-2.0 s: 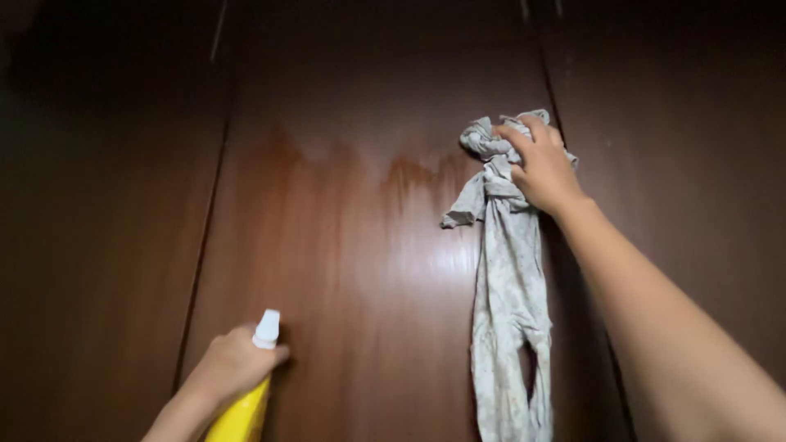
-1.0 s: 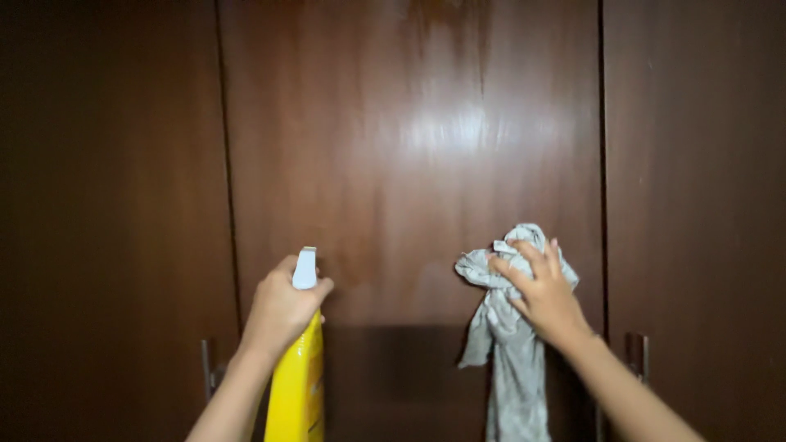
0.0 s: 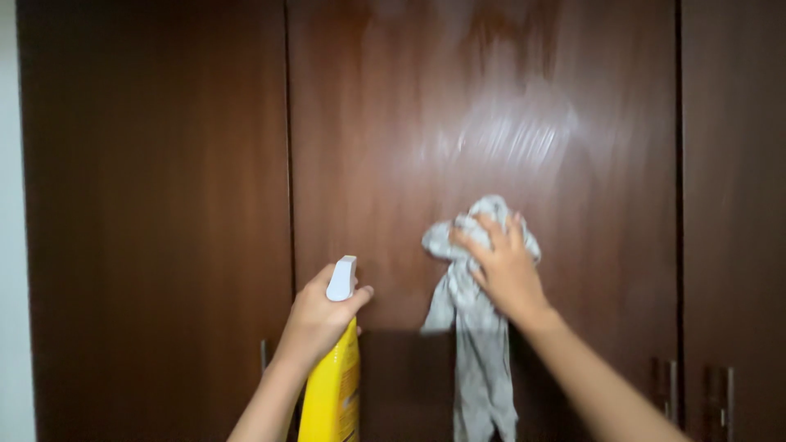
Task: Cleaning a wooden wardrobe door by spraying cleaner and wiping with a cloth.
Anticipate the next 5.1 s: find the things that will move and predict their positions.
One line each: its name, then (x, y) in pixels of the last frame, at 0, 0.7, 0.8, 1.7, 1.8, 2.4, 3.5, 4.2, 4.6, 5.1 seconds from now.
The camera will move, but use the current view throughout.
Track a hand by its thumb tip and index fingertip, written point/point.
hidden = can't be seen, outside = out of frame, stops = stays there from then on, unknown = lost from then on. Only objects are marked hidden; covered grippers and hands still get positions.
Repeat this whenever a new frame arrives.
yellow spray bottle: (333, 371) (336, 437) (344, 439) outside outside outside outside outside outside (352, 398)
gray cloth: (479, 301) (512, 437) (512, 432) (581, 419) (584, 418) (568, 437) outside outside (494, 422) (448, 317)
left hand: (369, 290)/(357, 285) (358, 360)/(353, 349) (367, 362)/(363, 356) (469, 383)/(465, 378) (467, 386)/(463, 380) (453, 388)/(442, 377) (475, 404)/(467, 390) (437, 417)/(431, 399) (391, 381)/(384, 363) (371, 324)/(367, 318)
right hand: (472, 268)/(453, 235) outside/(480, 420) (519, 441)/(481, 407) (582, 404)/(536, 370) (582, 406)/(539, 372) (569, 414)/(527, 382) outside/(556, 411) outside/(513, 437) (490, 407)/(459, 392) (436, 275)/(412, 259)

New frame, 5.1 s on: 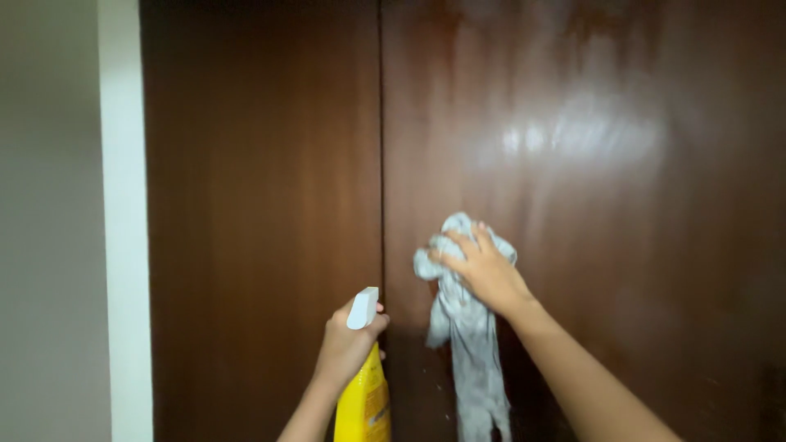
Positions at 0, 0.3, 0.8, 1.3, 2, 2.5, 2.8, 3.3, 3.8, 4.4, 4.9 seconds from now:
yellow spray bottle: (365, 390) (364, 380) (366, 413) (366, 383) (381, 381) outside outside (381, 397) outside outside (423, 393)
gray cloth: (468, 313) (441, 313) (437, 435) (445, 349) (441, 334) outside outside (465, 282) (457, 412) (496, 435) (502, 284)
left hand: (385, 318)/(382, 311) (390, 308)/(388, 294) (389, 336)/(387, 327) (391, 313)/(390, 301) (408, 304)/(407, 293) (392, 378)/(389, 350) (397, 396)/(397, 372) (411, 305)/(411, 296) (416, 347)/(414, 330) (438, 420)/(439, 397) (457, 309)/(456, 298)
right hand: (457, 269)/(431, 252) (429, 280)/(416, 249) (429, 431)/(404, 419) (443, 322)/(414, 316) (421, 314)/(410, 272) outside outside (457, 252)/(445, 208) (430, 392)/(437, 341) (492, 414)/(498, 379) (496, 233)/(502, 187)

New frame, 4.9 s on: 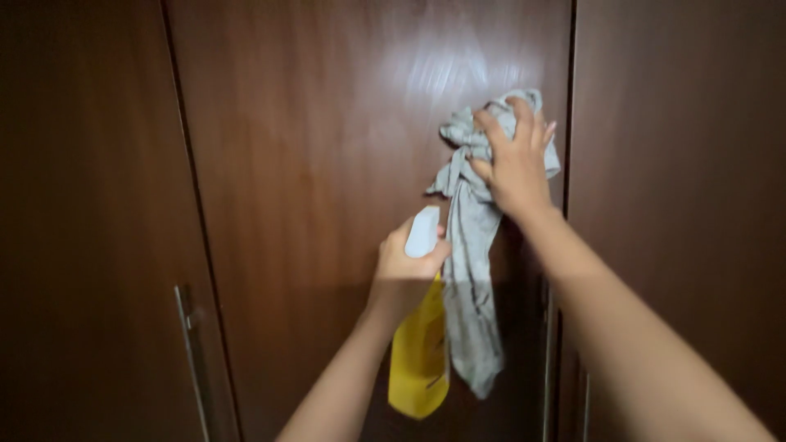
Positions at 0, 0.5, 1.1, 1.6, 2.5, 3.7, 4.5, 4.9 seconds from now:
yellow spray bottle: (419, 325) (429, 325) (394, 260) (363, 204) (421, 307) (422, 312) (406, 243) (360, 209)
gray cloth: (479, 215) (483, 221) (456, 163) (426, 84) (472, 212) (499, 293) (480, 193) (465, 128)
left hand: (444, 243)/(440, 233) (458, 247)/(452, 228) (418, 172)/(419, 163) (384, 115)/(388, 121) (447, 235)/(446, 220) (452, 240)/(452, 231) (434, 163)/(435, 158) (380, 130)/(380, 135)
right hand: (471, 165)/(477, 115) (469, 188)/(498, 143) (439, 108)/(452, 49) outside (456, 189)/(481, 140) (491, 265)/(517, 218) (468, 155)/(476, 106) (456, 79)/(459, 25)

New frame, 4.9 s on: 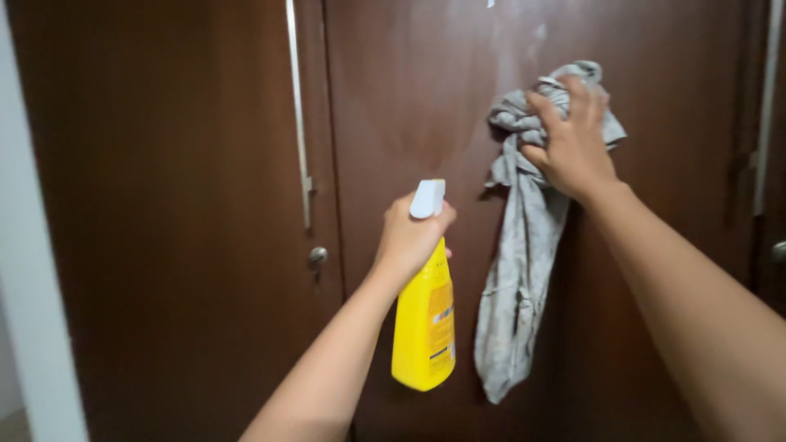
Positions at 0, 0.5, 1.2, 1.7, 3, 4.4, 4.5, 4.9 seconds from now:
yellow spray bottle: (425, 298) (392, 386) outside (370, 415) (353, 355) outside outside outside
gray cloth: (531, 203) (528, 302) outside (451, 367) (458, 273) outside outside outside
left hand: (450, 211)/(447, 215) (411, 301)/(410, 300) (396, 365)/(394, 355) (402, 303)/(396, 293) (371, 261)/(367, 252) (415, 407)/(397, 386) (418, 414)/(400, 394) (421, 389)/(399, 369)
right hand: (521, 151)/(529, 99) (513, 282)/(511, 227) outside (439, 362)/(403, 343) (414, 269)/(409, 213) (479, 430)/(428, 421) (480, 441)/(432, 429) outside/(422, 415)

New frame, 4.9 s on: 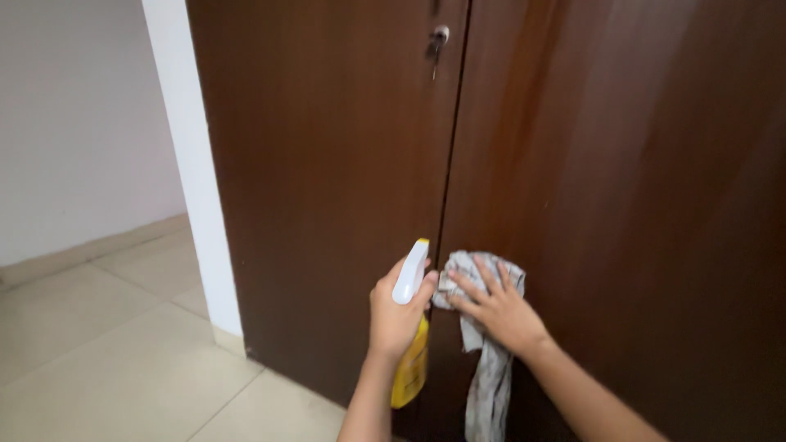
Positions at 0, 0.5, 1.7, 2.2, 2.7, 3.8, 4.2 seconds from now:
yellow spray bottle: (413, 336) (416, 338) (419, 166) (420, 181) (403, 244) (424, 127) (417, 195)
gray cloth: (486, 329) (489, 330) (548, 105) (526, 142) (474, 240) (614, 42) (568, 168)
left hand: (434, 273)/(426, 260) (435, 273)/(429, 260) (444, 72)/(447, 78) (444, 95)/(447, 101) (428, 180)/(435, 185) (452, 22)/(461, 28) (437, 107)/(447, 113)
right hand: (477, 321)/(447, 292) (475, 328)/(448, 292) (545, 60)/(525, 7) (513, 127)/(504, 74) (462, 244)/(444, 213) outside (573, 139)/(548, 95)

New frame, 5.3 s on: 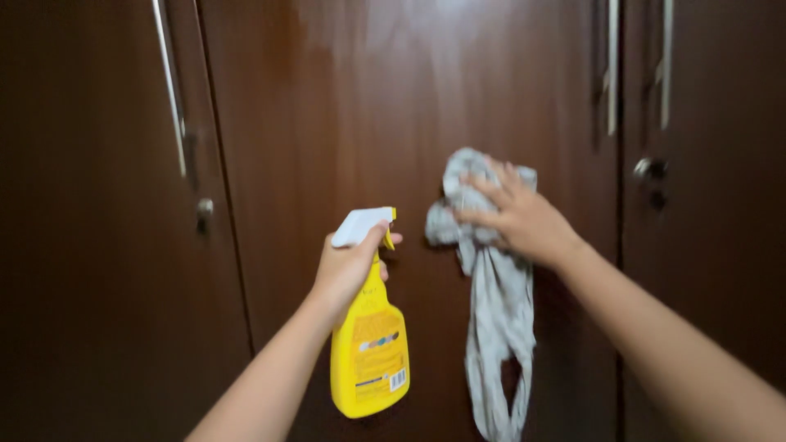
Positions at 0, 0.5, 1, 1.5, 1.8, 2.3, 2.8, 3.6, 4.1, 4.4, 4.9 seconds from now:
yellow spray bottle: (370, 322) (398, 253) (382, 342) (382, 429) outside (384, 382) (368, 293) (361, 418) (358, 441) (343, 339) (345, 279)
gray cloth: (491, 270) (506, 156) (491, 274) (504, 408) outside (515, 321) (499, 180) (505, 375) (505, 441) (492, 279) (498, 164)
left hand: (384, 224)/(392, 227) (407, 157)/(414, 162) (392, 253)/(398, 254) (392, 326)/(398, 318) (399, 348)/(406, 349) (399, 284)/(407, 287) (385, 202)/(390, 208) (375, 312)/(380, 309) (382, 327)/(390, 331) (365, 233)/(371, 239) (361, 185)/(368, 196)
right hand: (493, 242)/(455, 220) (497, 109)/(491, 59) (479, 252)/(486, 204) (493, 396)/(493, 345) outside/(506, 411) (499, 304)/(476, 258) (486, 140)/(479, 87) (486, 366)/(470, 323) outside/(462, 441) (495, 262)/(442, 235) (464, 123)/(457, 72)

